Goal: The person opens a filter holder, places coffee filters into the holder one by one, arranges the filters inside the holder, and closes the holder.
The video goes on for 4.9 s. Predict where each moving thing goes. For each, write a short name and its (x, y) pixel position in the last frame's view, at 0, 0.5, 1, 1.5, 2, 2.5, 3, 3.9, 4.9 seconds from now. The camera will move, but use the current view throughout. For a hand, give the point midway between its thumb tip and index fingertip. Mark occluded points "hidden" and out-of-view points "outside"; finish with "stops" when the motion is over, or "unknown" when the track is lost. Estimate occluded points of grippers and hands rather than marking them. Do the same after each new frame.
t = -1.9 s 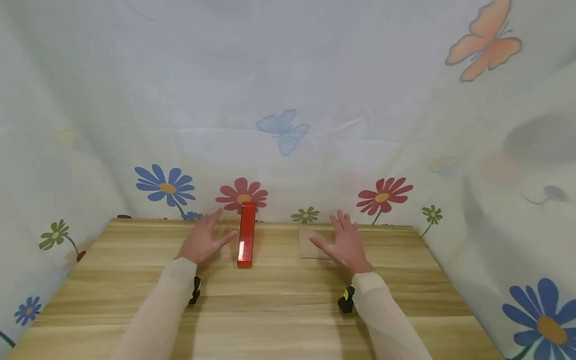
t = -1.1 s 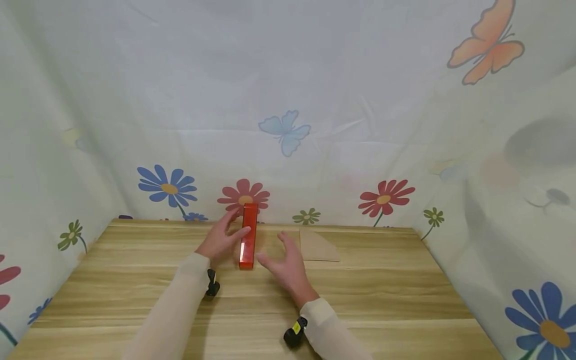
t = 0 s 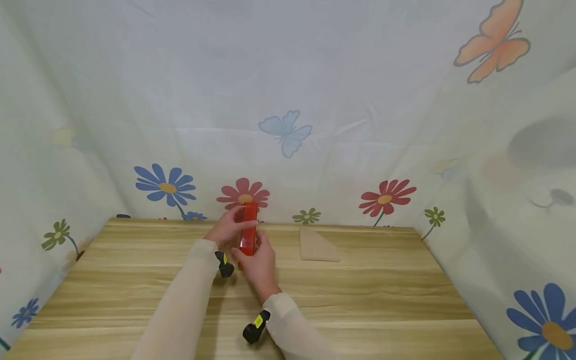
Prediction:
orange filter holder with translucent lid: (248, 235) (250, 234) (251, 235) (253, 238) (255, 249) (252, 258) (248, 264) (247, 269) (249, 275)
left hand: (261, 213) (262, 214) (261, 217) (260, 222) (252, 237) (251, 249) (247, 256) (247, 263) (246, 263)
right hand: (249, 237) (250, 238) (254, 242) (260, 243) (263, 251) (262, 260) (259, 265) (257, 271) (230, 249)

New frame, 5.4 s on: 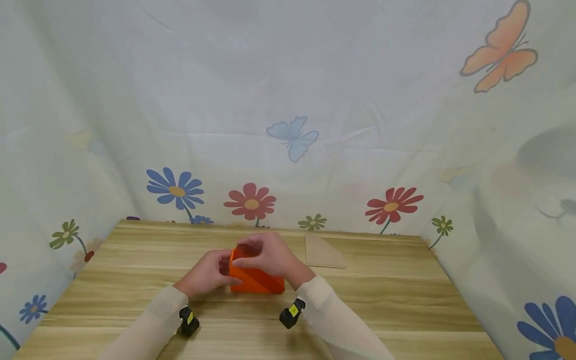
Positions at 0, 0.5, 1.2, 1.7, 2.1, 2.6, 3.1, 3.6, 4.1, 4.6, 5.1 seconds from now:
right hand: (240, 251) (250, 247) (270, 245) (280, 244) (290, 244) (303, 248) (312, 253) (315, 257) (317, 259) (321, 253) (328, 236)

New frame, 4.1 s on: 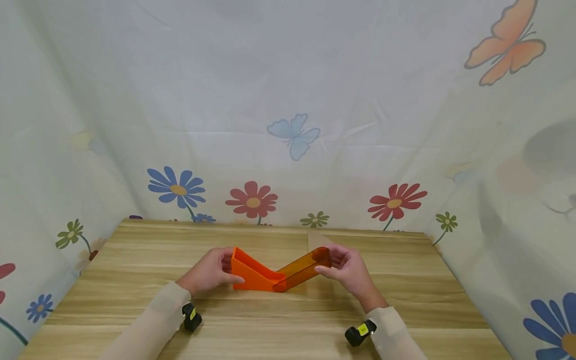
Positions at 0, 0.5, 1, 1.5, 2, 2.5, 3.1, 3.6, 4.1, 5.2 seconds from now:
right hand: (320, 257) (324, 251) (330, 234) (330, 237) (332, 245) (334, 247) (334, 241) (335, 240) (334, 244) (324, 236)

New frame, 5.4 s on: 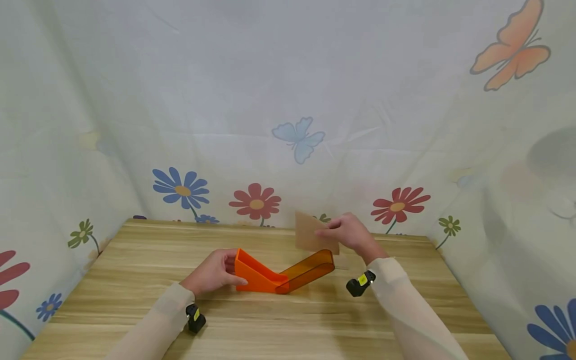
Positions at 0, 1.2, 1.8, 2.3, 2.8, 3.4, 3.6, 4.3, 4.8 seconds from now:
brown paper coffee filter: (313, 234) (276, 246) (262, 256) (256, 262) (255, 265) stops
right hand: (322, 235) (291, 246) (283, 257) (273, 264) (271, 269) (271, 276) stops

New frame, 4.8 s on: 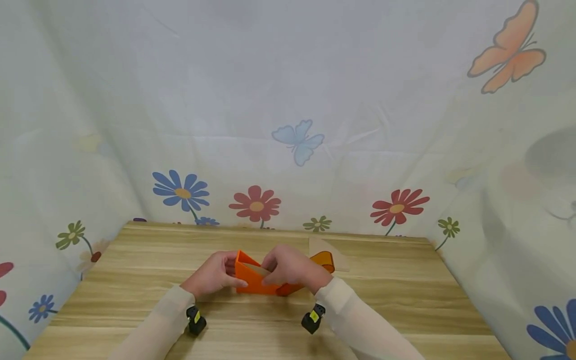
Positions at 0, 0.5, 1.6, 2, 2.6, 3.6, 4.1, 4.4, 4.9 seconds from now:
right hand: (267, 278) (285, 251) (329, 241) (334, 248) stops

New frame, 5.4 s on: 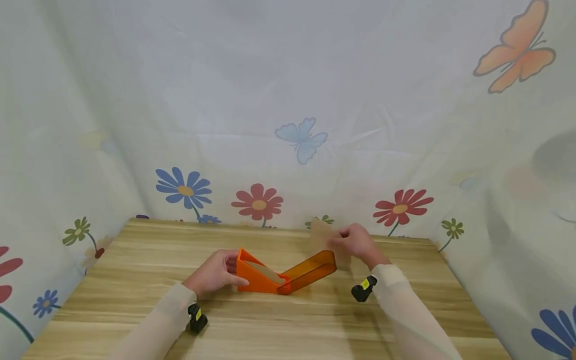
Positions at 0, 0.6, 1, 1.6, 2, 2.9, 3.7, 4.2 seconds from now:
brown paper coffee filter: (325, 239) (317, 228) (305, 225) (284, 239) (278, 243) (271, 253) (264, 260) (264, 261)
right hand: (338, 242) (329, 230) (317, 226) (296, 235) (290, 239) (284, 248) (275, 260) (275, 265)

